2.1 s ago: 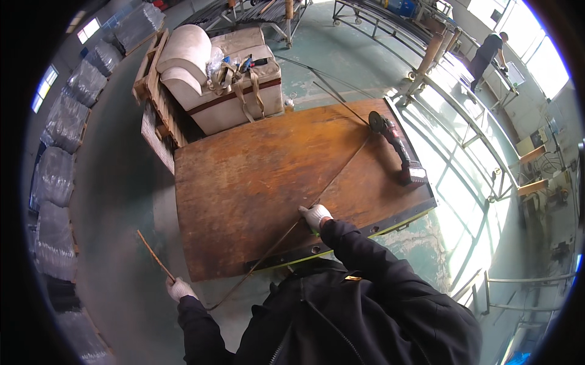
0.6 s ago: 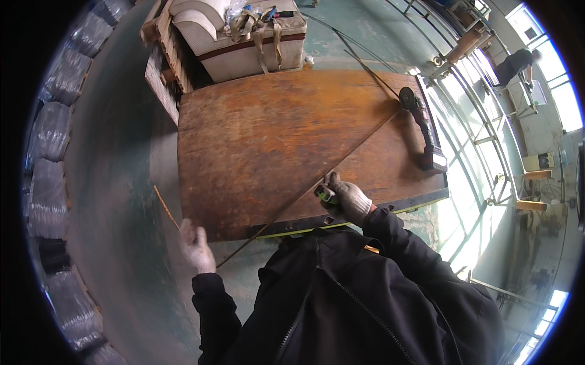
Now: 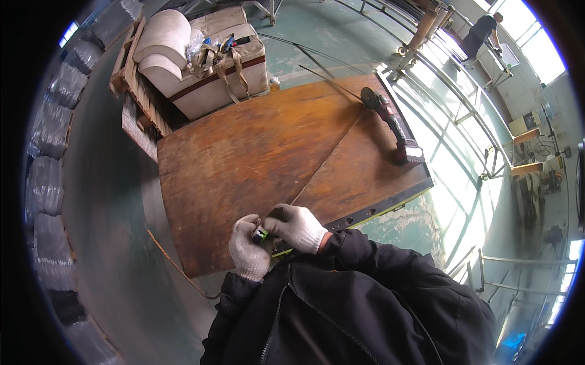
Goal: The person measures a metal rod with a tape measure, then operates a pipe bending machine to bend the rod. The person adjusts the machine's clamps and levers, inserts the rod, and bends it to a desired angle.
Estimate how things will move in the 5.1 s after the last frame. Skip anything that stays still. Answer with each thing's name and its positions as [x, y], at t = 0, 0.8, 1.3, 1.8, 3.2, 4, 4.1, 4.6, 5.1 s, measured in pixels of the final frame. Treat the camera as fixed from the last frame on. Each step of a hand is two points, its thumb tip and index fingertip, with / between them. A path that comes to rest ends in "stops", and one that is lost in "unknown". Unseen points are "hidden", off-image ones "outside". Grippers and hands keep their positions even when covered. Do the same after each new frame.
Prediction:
bent metal rod: [303, 189] [303, 189] [303, 189] [274, 196] [326, 230] stops
green and black tape measure: [261, 235] [283, 217] [194, 229] [201, 204] [335, 204] stops
left hand: [268, 232]/[260, 224] [222, 305]/[220, 301] [192, 312]/[196, 318] [203, 307]/[206, 309] [251, 233]/[243, 235] [265, 225]/[257, 227] stops
right hand: [263, 222]/[269, 220] [356, 115]/[350, 118] [283, 206]/[297, 216] [258, 199]/[263, 202] [292, 229]/[293, 235] stops

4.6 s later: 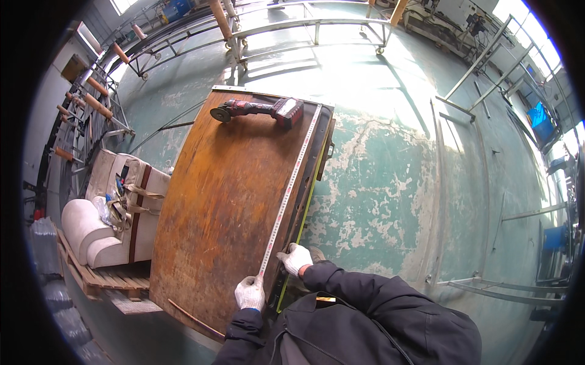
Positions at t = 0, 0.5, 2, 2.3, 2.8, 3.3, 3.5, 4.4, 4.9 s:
bent metal rod: [289, 232] [289, 233] [292, 274] [293, 273] [295, 269] stops
green and black tape measure: [284, 203] [285, 204] [254, 295] [254, 296] stops
left hand: [258, 275]/[257, 282] [259, 275]/[258, 282] [238, 344]/[238, 346] stops
right hand: [277, 254]/[284, 257] [277, 254]/[284, 257] [293, 228]/[296, 232] [293, 227]/[296, 232] [294, 224]/[298, 228] stops

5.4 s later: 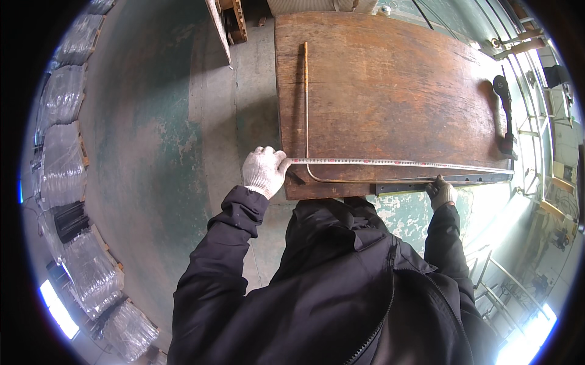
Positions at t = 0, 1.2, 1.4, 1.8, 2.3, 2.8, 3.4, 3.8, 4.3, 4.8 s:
bent metal rod: [380, 181] [380, 180] [380, 180] [379, 180] [379, 179] [378, 180] [391, 168] [412, 145] [412, 145] hidden
green and black tape measure: [380, 162] [381, 162] [382, 162] [381, 162] [382, 162] [383, 162] [411, 160] [391, 133] hidden hidden
left hand: [290, 161]/[282, 160] [291, 160]/[281, 161] [289, 161]/[281, 160] [290, 161]/[281, 161] [289, 161]/[281, 161] [290, 160]/[280, 161] [316, 163]/[306, 158] [364, 146]/[353, 142] [443, 158]/[443, 137] [504, 223]/[503, 220]
right hand: [441, 174]/[435, 177] [441, 173]/[436, 177] [441, 173]/[435, 177] [440, 173]/[435, 177] [440, 173]/[435, 176] [438, 173]/[432, 176] [427, 168]/[424, 179] [422, 192]/[416, 198] [454, 247]/[447, 249] [462, 270]/[457, 271]

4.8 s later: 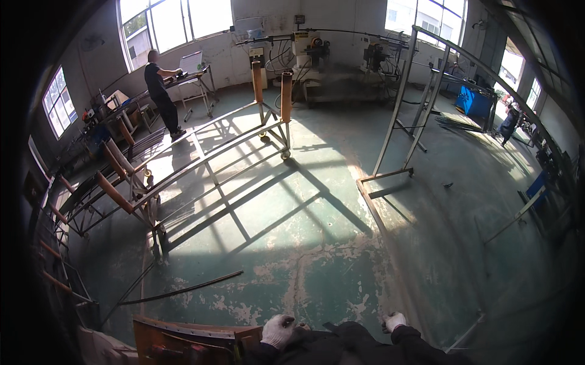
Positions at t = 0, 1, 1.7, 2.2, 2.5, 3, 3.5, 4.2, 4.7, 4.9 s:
left hand: [295, 324]/[292, 320] [319, 136]/[317, 139] [321, 92]/[320, 95] [293, 102]/[293, 104] [292, 98]/[291, 100] [279, 100]/[278, 101] [277, 89]/[275, 91] [271, 80]/[269, 80] [260, 62]/[260, 64] [264, 57]/[266, 59]
right hand: [383, 317]/[385, 319] [371, 159]/[372, 163] [352, 108]/[354, 111] [325, 82]/[327, 83] [319, 87]/[322, 89] [301, 72]/[303, 74] [314, 85]/[318, 87] [305, 78]/[307, 79] [284, 63]/[285, 65] [277, 52]/[274, 55]

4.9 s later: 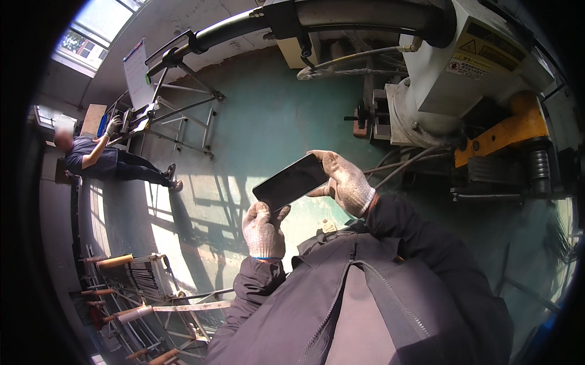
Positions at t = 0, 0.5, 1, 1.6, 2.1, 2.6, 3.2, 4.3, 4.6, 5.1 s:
black smartphone: [291, 182] [313, 180] [312, 186] [312, 191] [311, 189] [307, 182] [307, 178] [300, 175] [306, 173] [299, 181]
left hand: [260, 201]/[271, 199] [265, 186]/[318, 186] [280, 180]/[326, 180] [283, 184]/[327, 184] [281, 184]/[322, 182] [278, 180]/[315, 169] [279, 176]/[313, 164] [274, 175]/[306, 162] [283, 175]/[310, 164] [282, 184]/[303, 172]
right hand: [328, 155]/[312, 158] [305, 129]/[294, 134] [303, 150]/[299, 140] [309, 145]/[301, 143] [311, 163]/[313, 132] [316, 187]/[316, 146] [315, 185]/[317, 142] [309, 197]/[311, 143] [307, 200]/[313, 145] [306, 179]/[302, 164]

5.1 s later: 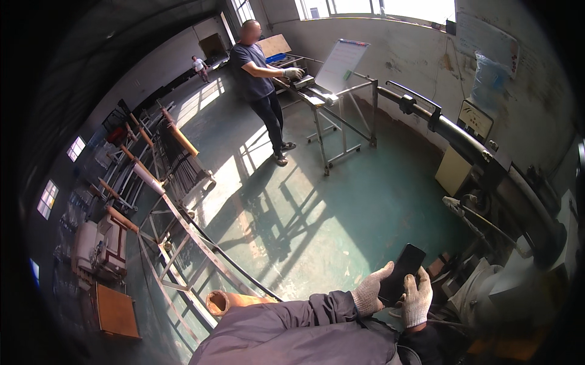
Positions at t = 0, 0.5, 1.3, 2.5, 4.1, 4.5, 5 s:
black smartphone: [401, 273] [371, 242] [301, 212] hidden hidden hidden hidden
left hand: [391, 264]/[407, 270] [358, 236]/[375, 238] [300, 208]/[297, 218] [362, 145]/[363, 147] [464, 200]/[463, 204] [479, 197]/[478, 199] [483, 184]/[482, 185]
right hand: [410, 277]/[413, 265] [370, 255]/[383, 236] [429, 111]/[435, 101] [427, 99]/[427, 112] [451, 148]/[452, 153] [552, 161]/[556, 166] [571, 241]/[571, 253]

